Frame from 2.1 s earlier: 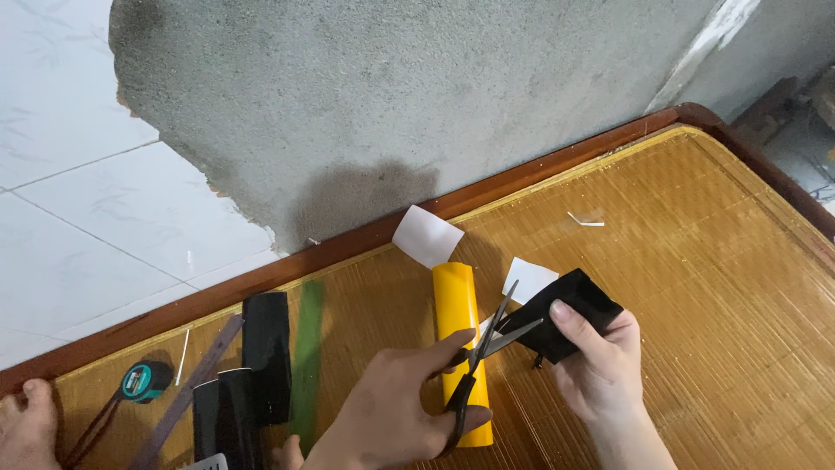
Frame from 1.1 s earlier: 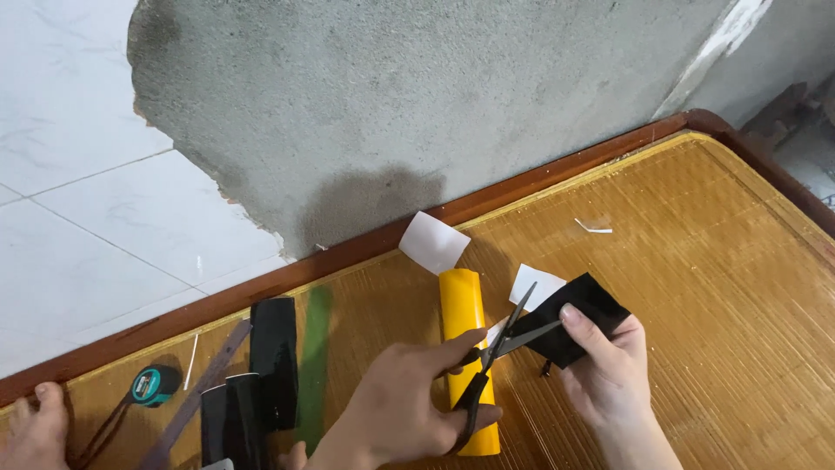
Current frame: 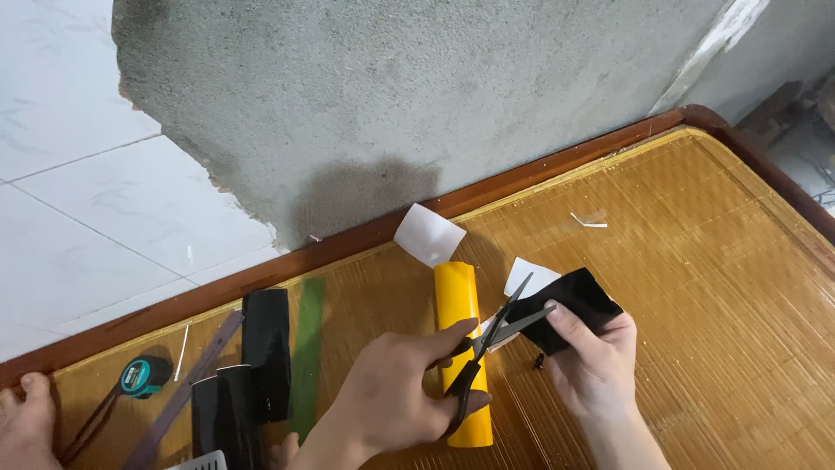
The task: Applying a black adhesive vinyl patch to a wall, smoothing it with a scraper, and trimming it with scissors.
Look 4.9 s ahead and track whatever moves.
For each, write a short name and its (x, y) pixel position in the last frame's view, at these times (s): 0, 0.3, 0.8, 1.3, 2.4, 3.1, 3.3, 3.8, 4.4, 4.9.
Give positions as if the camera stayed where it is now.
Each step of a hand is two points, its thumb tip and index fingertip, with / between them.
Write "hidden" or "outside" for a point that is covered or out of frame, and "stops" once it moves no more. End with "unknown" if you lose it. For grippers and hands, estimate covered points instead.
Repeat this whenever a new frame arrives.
black-handled scissors: (479, 346) (478, 343) (467, 342) (464, 345) (473, 343) (475, 331) (476, 330) (472, 331) (469, 336) (477, 326)
black vinyl patch: (564, 311) (564, 311) (559, 310) (562, 309) (554, 316) (536, 321) (537, 321) (537, 320) (540, 317) (529, 325)
left hand: (484, 401)/(472, 332) (481, 396)/(470, 326) (461, 382)/(461, 329) (471, 404)/(451, 332) (478, 404)/(462, 329) (481, 389)/(466, 312) (477, 385)/(464, 311) (466, 373)/(467, 317) (467, 394)/(455, 313) (486, 384)/(465, 305)
right hand: (557, 317)/(562, 305) (545, 320)/(557, 299) (543, 321)/(556, 299) (549, 318)/(565, 300) (538, 328)/(549, 307) (529, 326)/(533, 307) (528, 326)/(533, 307) (530, 324)/(534, 305) (541, 318)/(543, 303) (524, 324)/(521, 312)

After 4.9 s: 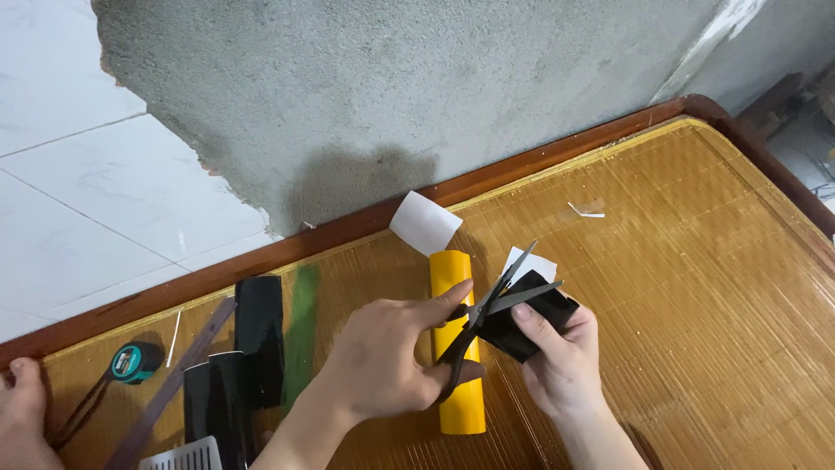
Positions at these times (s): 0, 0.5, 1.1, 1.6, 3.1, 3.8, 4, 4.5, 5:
black-handled scissors: (475, 316) (474, 314) (389, 316) (436, 342) (424, 328) (462, 336) (421, 343) (415, 312) (453, 373)
black vinyl patch: (527, 316) (524, 315) (518, 311) (506, 333) (516, 329) (516, 335) (514, 336) (521, 332) (540, 314)
left hand: (483, 375)/(464, 295) (468, 363)/(469, 288) (404, 348)/(382, 321) (441, 390)/(439, 319) (445, 384)/(437, 306) (466, 389)/(455, 320) (452, 364)/(440, 301) (447, 366)/(440, 304) (447, 430)/(450, 359)
right hand: (522, 315)/(519, 302) (519, 315)/(517, 302) (542, 297)/(522, 298) (526, 322)/(511, 331) (535, 315)/(521, 315) (510, 337)/(506, 318) (507, 340)/(504, 318) (511, 337)/(512, 317) (521, 337)/(535, 306)

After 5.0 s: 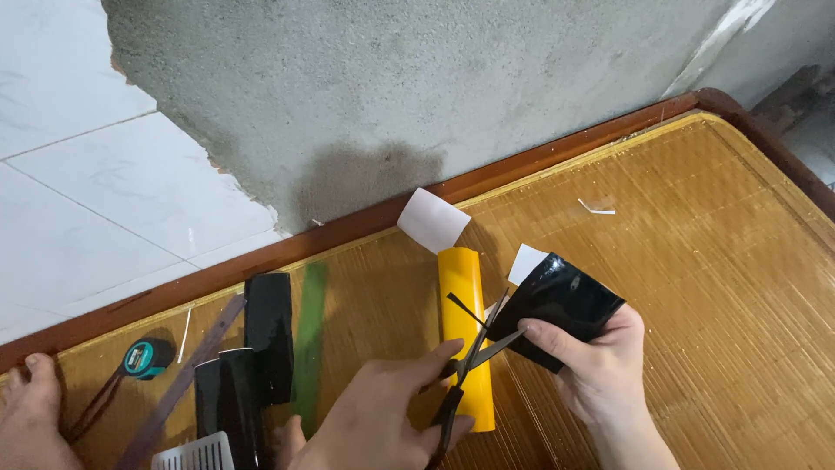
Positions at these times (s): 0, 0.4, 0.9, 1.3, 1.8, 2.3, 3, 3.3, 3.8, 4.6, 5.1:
black-handled scissors: (463, 369) (463, 363) (462, 361) (465, 362) (471, 357) (471, 348) (468, 342) (468, 339) (460, 344) (473, 337) (471, 336)
left hand: (457, 427)/(460, 355) (461, 417)/(461, 358) (463, 411)/(461, 354) (465, 422)/(460, 349) (475, 418)/(464, 344) (477, 405)/(460, 330) (473, 399)/(460, 324) (467, 389)/(459, 325) (471, 409)/(453, 328) (479, 393)/(464, 322) (465, 384)/(462, 334)

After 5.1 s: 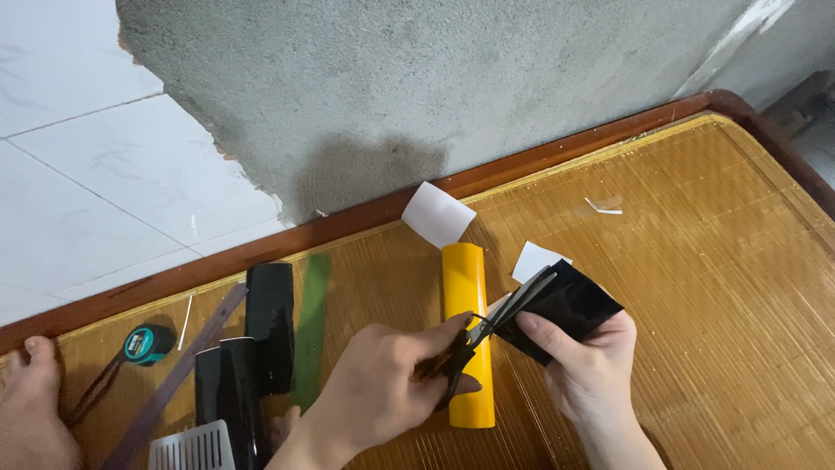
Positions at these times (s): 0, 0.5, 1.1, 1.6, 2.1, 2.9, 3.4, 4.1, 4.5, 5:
black-handled scissors: (476, 336) (470, 340) (429, 294) (421, 278) (416, 361) (445, 345) (469, 345) (426, 344) (377, 344) hidden
black vinyl patch: (557, 309) (555, 306) (527, 321) (514, 347) (540, 324) (539, 326) (531, 330) (526, 328) (519, 321) outside
left hand: (469, 384)/(467, 333) (474, 405)/(462, 321) (466, 342)/(452, 288) (459, 314)/(442, 270) (427, 405)/(430, 340) (440, 389)/(444, 317) (474, 400)/(470, 331) (452, 375)/(446, 307) (353, 370)/(353, 341) (360, 429)/(358, 427)
right hand: (530, 328)/(545, 300) (535, 325)/(552, 292) (506, 342)/(512, 312) (499, 374)/(490, 332) (521, 343)/(523, 314) (523, 346)/(528, 315) (507, 343)/(512, 319) (506, 341)/(513, 317) (547, 300)/(518, 298) outside/(378, 347)

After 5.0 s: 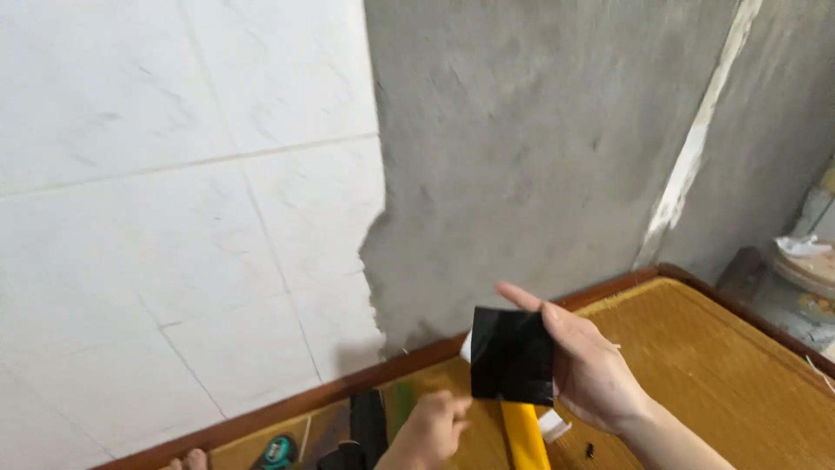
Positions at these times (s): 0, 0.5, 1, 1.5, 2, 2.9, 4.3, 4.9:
black vinyl patch: (513, 355) (411, 290) (354, 113) (330, 20) outside outside outside outside
left hand: (458, 424)/(457, 425) (382, 315)/(383, 301) (315, 107)/(301, 95) (293, 5)/(280, 3) outside outside outside outside
right hand: (546, 311)/(498, 292) (459, 289)/(429, 218) (403, 72)/(388, 49) (350, 4)/outside outside outside outside outside

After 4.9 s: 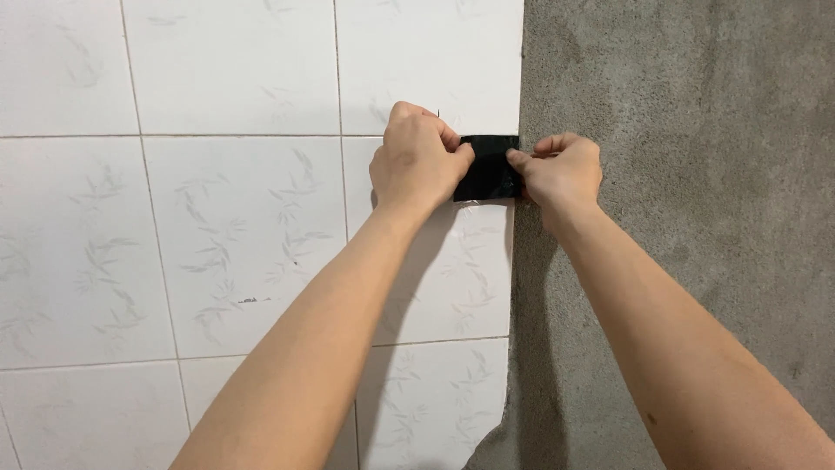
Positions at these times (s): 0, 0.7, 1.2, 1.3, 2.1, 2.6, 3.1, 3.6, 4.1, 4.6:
black vinyl patch: (488, 167) (485, 165) (493, 168) (492, 170) (499, 184) (504, 166) (496, 160) (497, 150) (492, 151) (493, 155)
left hand: (458, 154)/(456, 157) (458, 154)/(454, 159) (463, 156)/(458, 160) (462, 157)/(457, 161) (484, 184)/(474, 181) (481, 164)/(463, 146) (475, 155)/(464, 145) (472, 137)/(465, 137) stops
right hand: (516, 155)/(539, 154) (516, 195)/(538, 192) (488, 228)/(505, 182) (482, 218)/(502, 168) (506, 198)/(510, 150) (526, 166)/(533, 135) (517, 154)/(552, 133) (517, 143)/(556, 125) (514, 142)/(553, 126) (514, 146)/(548, 130)

